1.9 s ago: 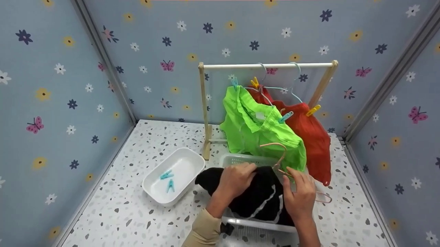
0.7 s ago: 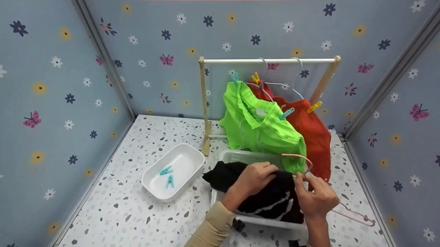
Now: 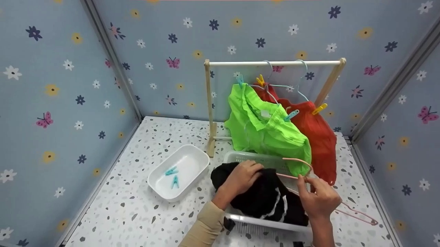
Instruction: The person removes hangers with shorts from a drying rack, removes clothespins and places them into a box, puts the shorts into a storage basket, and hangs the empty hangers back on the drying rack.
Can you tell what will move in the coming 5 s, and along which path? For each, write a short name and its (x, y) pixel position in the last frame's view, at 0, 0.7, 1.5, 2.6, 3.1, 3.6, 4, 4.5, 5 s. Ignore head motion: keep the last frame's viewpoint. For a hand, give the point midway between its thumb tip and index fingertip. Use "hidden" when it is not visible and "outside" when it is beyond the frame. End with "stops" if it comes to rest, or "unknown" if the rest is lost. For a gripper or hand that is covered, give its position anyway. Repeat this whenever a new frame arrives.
black shorts with white drawstring: (261, 195) (260, 196) (260, 196) (259, 196) (259, 197) (261, 197) (246, 193) stops
pink wire hanger: (307, 182) (308, 185) (314, 188) (323, 188) (321, 186) (310, 187) (304, 188) (287, 185) (269, 180)
left hand: (258, 168) (248, 168) (239, 172) (246, 187) (246, 187) (231, 174) (207, 147) (193, 114) (199, 88)
right hand: (297, 175) (301, 180) (306, 183) (316, 183) (313, 182) (308, 187) (302, 192) (284, 196) (270, 190)

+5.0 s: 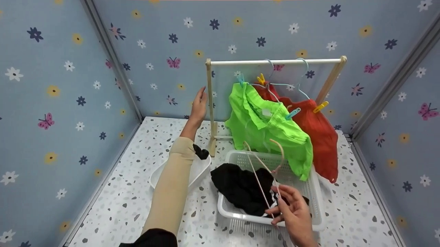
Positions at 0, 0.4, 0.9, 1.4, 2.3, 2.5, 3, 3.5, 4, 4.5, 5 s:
pink wire hanger: (272, 178) (260, 164) (255, 130) (247, 99) (228, 96) (228, 97) (226, 96) stops
neon green shorts: (269, 129) (269, 129) (269, 129) (269, 129) (269, 129) (269, 129) (269, 129) (269, 129) (269, 129) (266, 125) (261, 124)
right hand: (274, 189) (263, 171) (255, 136) (246, 103) (225, 94) (225, 96) (224, 102) (234, 112) (265, 101) (287, 103) (274, 118)

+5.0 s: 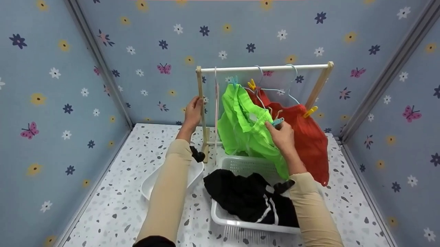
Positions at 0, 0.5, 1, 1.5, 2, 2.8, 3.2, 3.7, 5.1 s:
neon green shorts: (251, 130) (251, 130) (261, 127) (270, 130) (282, 147) (289, 167) (282, 179) (277, 183) (267, 187)
blue wire hanger: (258, 96) (257, 96) (265, 87) (270, 89) (279, 93) (282, 120) (275, 136) (269, 145) (270, 160)
teal clothespin: (234, 81) (234, 83) (238, 76) (236, 81) (229, 86) (227, 121) (219, 141) (215, 148) (216, 164)
teal clothespin: (278, 122) (278, 121) (293, 116) (310, 119) (335, 126) (348, 141) (335, 149) (325, 156) (316, 170)
left hand: (199, 96) (198, 96) (198, 96) (199, 96) (198, 95) (198, 95) (193, 97) (182, 116) (214, 165)
right hand: (265, 123) (267, 123) (280, 118) (297, 124) (318, 133) (330, 151) (317, 155) (306, 159) (300, 174)

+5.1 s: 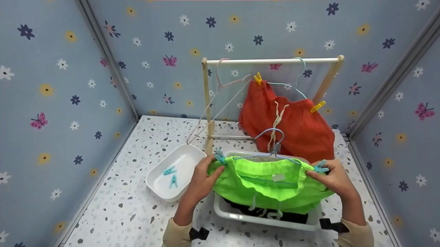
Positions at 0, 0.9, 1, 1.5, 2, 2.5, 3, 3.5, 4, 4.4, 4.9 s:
blue wire hanger: (274, 155) (275, 162) (276, 162) (276, 163) (276, 164) (277, 163) (279, 162) stops
teal clothespin: (220, 158) (229, 166) (231, 166) (232, 168) (233, 170) (233, 171) (230, 170) (216, 168) (205, 166) (195, 166) (185, 166)
teal clothespin: (320, 167) (323, 174) (324, 175) (324, 176) (324, 177) (323, 176) (325, 176) stops
left hand: (218, 159) (221, 160) (222, 161) (222, 164) (227, 162) (226, 168) (223, 168) (207, 165) (196, 164) (187, 163) (181, 161)
right hand: (304, 171) (307, 175) (308, 176) (307, 175) (308, 176) (307, 176) (309, 175) stops

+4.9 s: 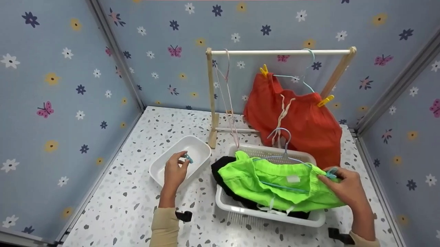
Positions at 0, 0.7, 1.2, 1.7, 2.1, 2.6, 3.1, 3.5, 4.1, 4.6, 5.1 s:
neon green shorts: (278, 183) (277, 183) (278, 183) (278, 184) (278, 183) (278, 184) (279, 184) (290, 184) (305, 188) (293, 187) (280, 187)
blue wire hanger: (285, 156) (284, 156) (285, 157) (285, 158) (285, 157) (285, 158) (284, 156) (283, 155) (275, 156) (259, 159) (240, 168)
teal clothespin: (188, 158) (186, 150) (186, 149) (184, 149) (183, 156) stops
teal clothespin: (331, 174) (329, 173) (331, 175) (330, 176) (330, 175) (330, 176) (330, 172) (336, 165) (330, 158) (304, 154) (279, 162)
left hand: (184, 152) (184, 146) (182, 145) (179, 147) (180, 145) (184, 143) (188, 147) (191, 150) (211, 152) (244, 155) (256, 153)
right hand: (315, 173) (314, 173) (314, 173) (315, 175) (314, 174) (315, 174) (324, 174) (339, 169) (338, 165) (318, 160) (299, 160)

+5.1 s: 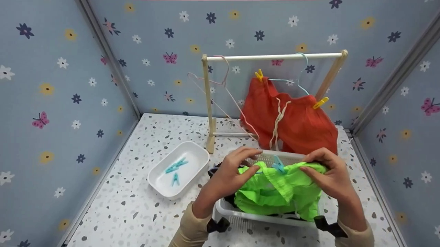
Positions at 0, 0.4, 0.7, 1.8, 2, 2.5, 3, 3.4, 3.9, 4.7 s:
blue wire hanger: (241, 173) (211, 179) (213, 175) (215, 168) (222, 169) (242, 172) (245, 172) stops
teal clothespin: (278, 165) (273, 168) (271, 165) (264, 165) (257, 164) (226, 153) (199, 146) (194, 148) (189, 161) (194, 169)
left hand: (256, 158) (266, 163) (263, 161) (254, 163) (248, 161) (221, 148) (198, 142) (194, 146) (192, 152) (186, 150)
right hand: (299, 162) (290, 156) (294, 151) (298, 153) (299, 153) (302, 156) (304, 155) (307, 156) stops

